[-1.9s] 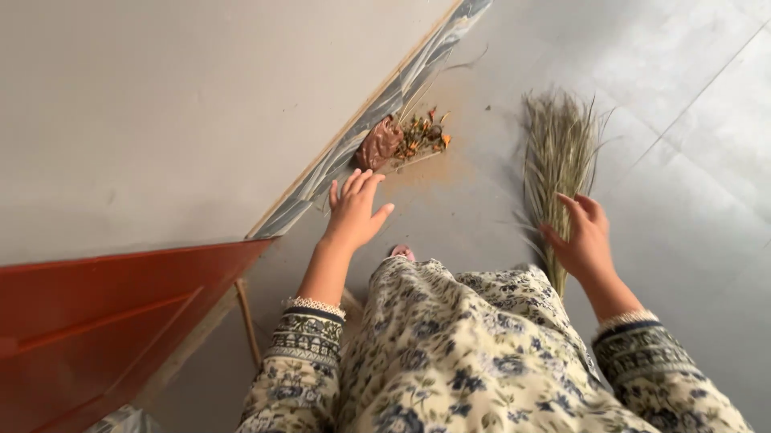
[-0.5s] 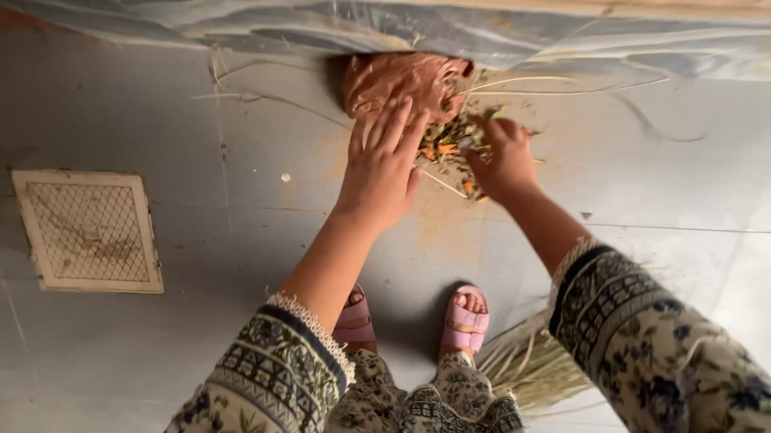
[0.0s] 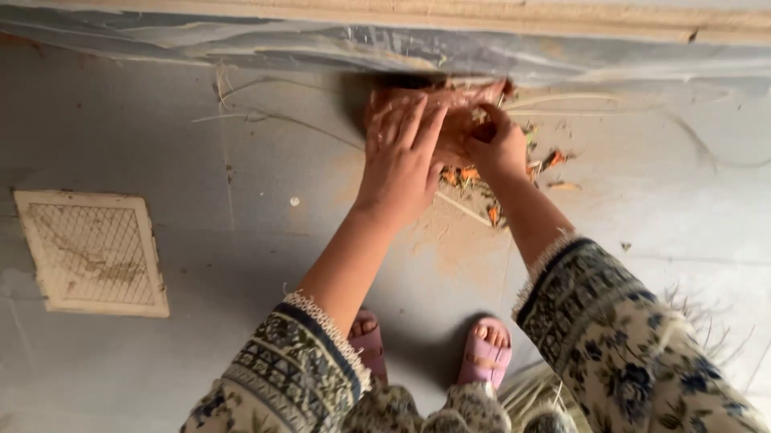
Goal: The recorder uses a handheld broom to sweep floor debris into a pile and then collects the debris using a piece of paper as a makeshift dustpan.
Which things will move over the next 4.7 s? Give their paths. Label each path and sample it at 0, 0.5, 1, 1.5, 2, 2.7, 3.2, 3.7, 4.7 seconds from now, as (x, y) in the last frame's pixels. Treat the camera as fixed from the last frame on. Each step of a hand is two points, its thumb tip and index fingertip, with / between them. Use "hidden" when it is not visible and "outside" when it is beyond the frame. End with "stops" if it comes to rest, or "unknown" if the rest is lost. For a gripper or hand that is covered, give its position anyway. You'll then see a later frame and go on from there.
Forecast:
brown crumpled bag: (446, 115) (452, 226) (460, 226) (422, 204) (395, 211) (400, 179) (444, 170) (410, 175) (351, 221)
pile of dried leaves and debris: (488, 174) (488, 174) (488, 174) (488, 174) (441, 120) (460, 190) (459, 158) (418, 172) (350, 221)
left hand: (439, 161)/(440, 103) (421, 202)/(412, 202) (472, 249)/(433, 222) (413, 206)/(409, 209) (372, 199)/(369, 187) (430, 196)/(450, 162) (430, 206)/(440, 166) (388, 194)/(397, 158) (328, 220)/(334, 204)
right hand: (464, 137)/(484, 104) (484, 243)/(463, 222) (502, 224)/(489, 225) (463, 206)/(475, 180) (470, 172)/(439, 142) (471, 179)/(456, 179) (422, 191)/(422, 157) (446, 166)/(448, 145) (460, 157)/(484, 123)

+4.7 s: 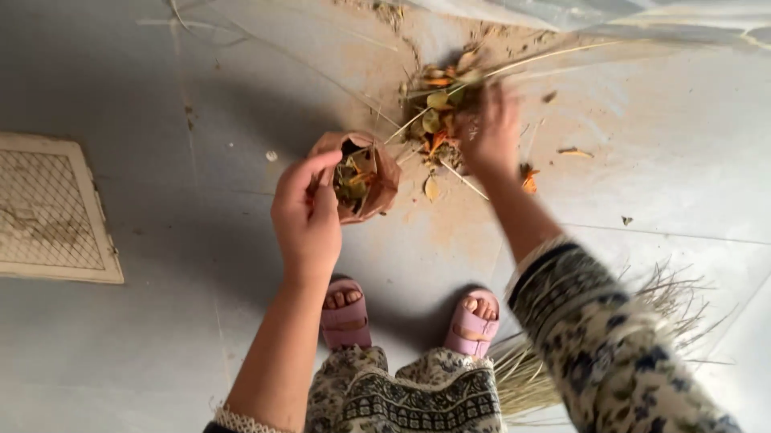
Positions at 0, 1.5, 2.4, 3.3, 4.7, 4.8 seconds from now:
brown crumpled bag: (359, 177) (323, 88) outside (428, 316) hidden hidden
left hand: (326, 176)/(336, 155) (425, 162)/(428, 105) unknown
right hand: (472, 110)/(503, 72) (471, 104)/(473, 96) unknown

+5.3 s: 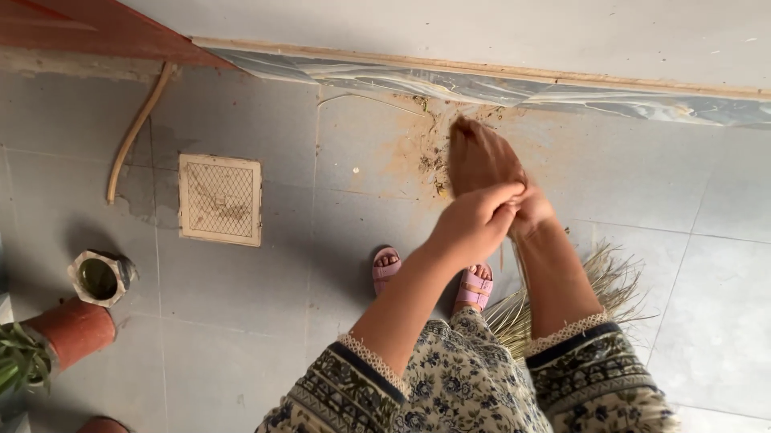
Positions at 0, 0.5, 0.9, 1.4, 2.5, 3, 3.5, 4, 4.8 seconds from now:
brown crumpled bag: (482, 159) (537, 186) (478, 171) (482, 162) (454, 179) (445, 183) (423, 182) (393, 181) (382, 175)
pile of dried leaves and debris: hidden hidden hidden hidden hidden hidden (427, 182) (396, 180) (387, 175)
left hand: (514, 205)/(524, 185) (530, 246)/(533, 221) (504, 228)/(486, 180) (484, 204)/(472, 166) (429, 195)/(458, 205) (427, 216)/(441, 208) (398, 193)/(403, 180) (369, 192)/(379, 178) (361, 187)/(372, 174)
right hand: (507, 184)/(497, 188) (494, 182)/(483, 182) (491, 185)/(479, 183) (493, 225)/(510, 189) (416, 189)/(404, 191) (440, 200)/(440, 200) (519, 207)/(524, 201) (460, 199)/(475, 168) (449, 206)/(467, 158)

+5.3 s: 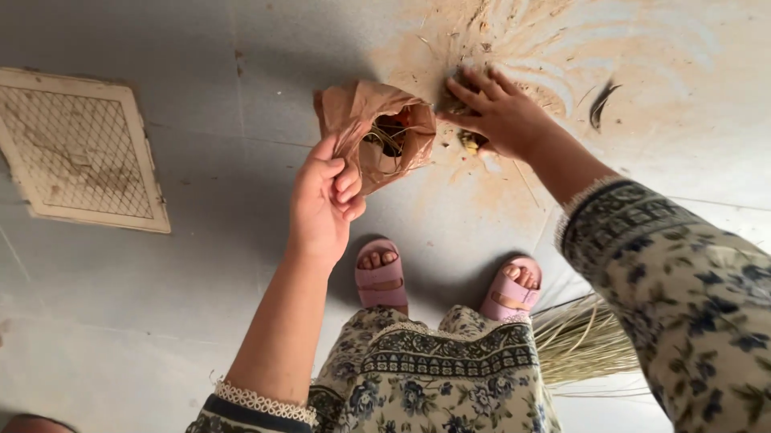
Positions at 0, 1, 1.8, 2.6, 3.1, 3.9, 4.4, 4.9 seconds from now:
brown crumpled bag: (376, 132) (383, 103) (387, 125) (390, 122) (416, 112) (432, 139) (495, 230) (519, 315)
pile of dried leaves and debris: (389, 132) hidden (392, 122) (396, 121) (422, 106) hidden hidden (544, 318)
left hand: (339, 163)/(362, 126) (379, 139)/(387, 95) (333, 151)/(345, 110) (346, 145)/(360, 98) (361, 135)/(377, 85) (426, 189)/(445, 126) (477, 323)/(495, 203) (455, 389)/(468, 257)
right hand: (480, 156)/(440, 117) (407, 144)/(402, 128) (475, 123)/(500, 71) (447, 145)/(501, 87) (478, 147)/(474, 138) (435, 148)/(440, 146) (507, 240)/(513, 224) (608, 268)/(684, 222)

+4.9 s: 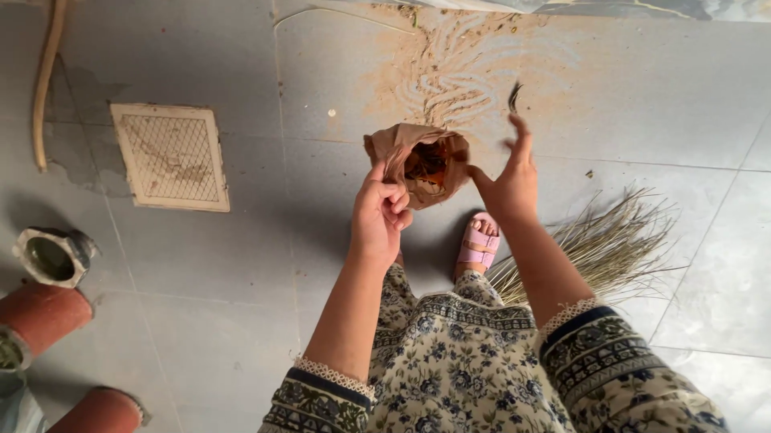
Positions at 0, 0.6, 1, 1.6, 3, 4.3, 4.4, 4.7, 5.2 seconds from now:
brown crumpled bag: (418, 162) (414, 171) (426, 167) (416, 165) (445, 349) outside outside outside outside
straw hand broom: (584, 255) (584, 255) (584, 255) (584, 255) (453, 300) outside outside (433, 304) (560, 379)
left hand: (392, 185)/(400, 147) (398, 189)/(387, 170) (436, 182)/(409, 172) (426, 186)/(397, 161) (436, 356)/(439, 316) outside outside outside outside
right hand: (476, 161)/(504, 133) (444, 177)/(453, 169) (442, 204)/(445, 184) (490, 197)/(518, 143) (404, 356)/(423, 368) outside outside outside outside

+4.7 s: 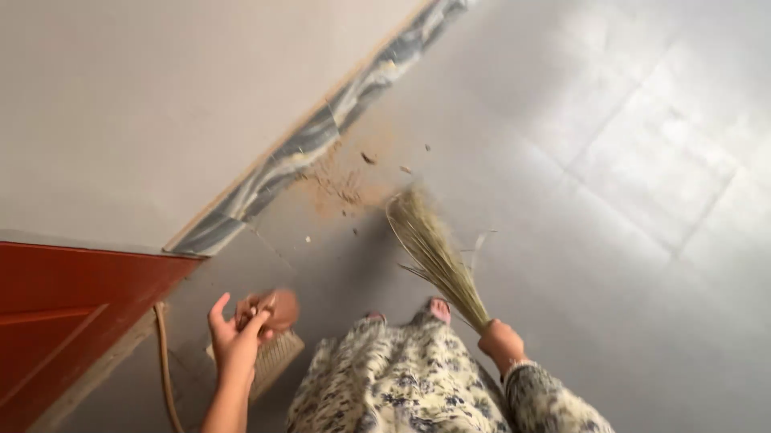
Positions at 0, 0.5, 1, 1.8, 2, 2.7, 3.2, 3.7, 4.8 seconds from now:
brown crumpled bag: (271, 312) (283, 226) (352, 193) (363, 162) (356, 163) (333, 220) (323, 317) (271, 374) (300, 331)
straw hand broom: (443, 265) (536, 219) (474, 158) (468, 133) (505, 99) (476, 120) (392, 182) (381, 212) (353, 209)
left hand: (267, 314)/(232, 295) (275, 235)/(238, 225) (339, 186)/(303, 184) (352, 157)/(318, 155) (351, 162)/(318, 163) (330, 226)/(298, 233) (312, 319)/(278, 327) (263, 379)/(235, 387) (309, 348)/(290, 374)
right hand: (494, 341)/(499, 334) (556, 280)/(565, 280) (558, 193)/(559, 183) (553, 163)/(550, 156) (542, 133)/(550, 128) (550, 148)/(553, 134) (472, 197)/(480, 194) (458, 223)/(453, 206) (408, 196)/(419, 183)

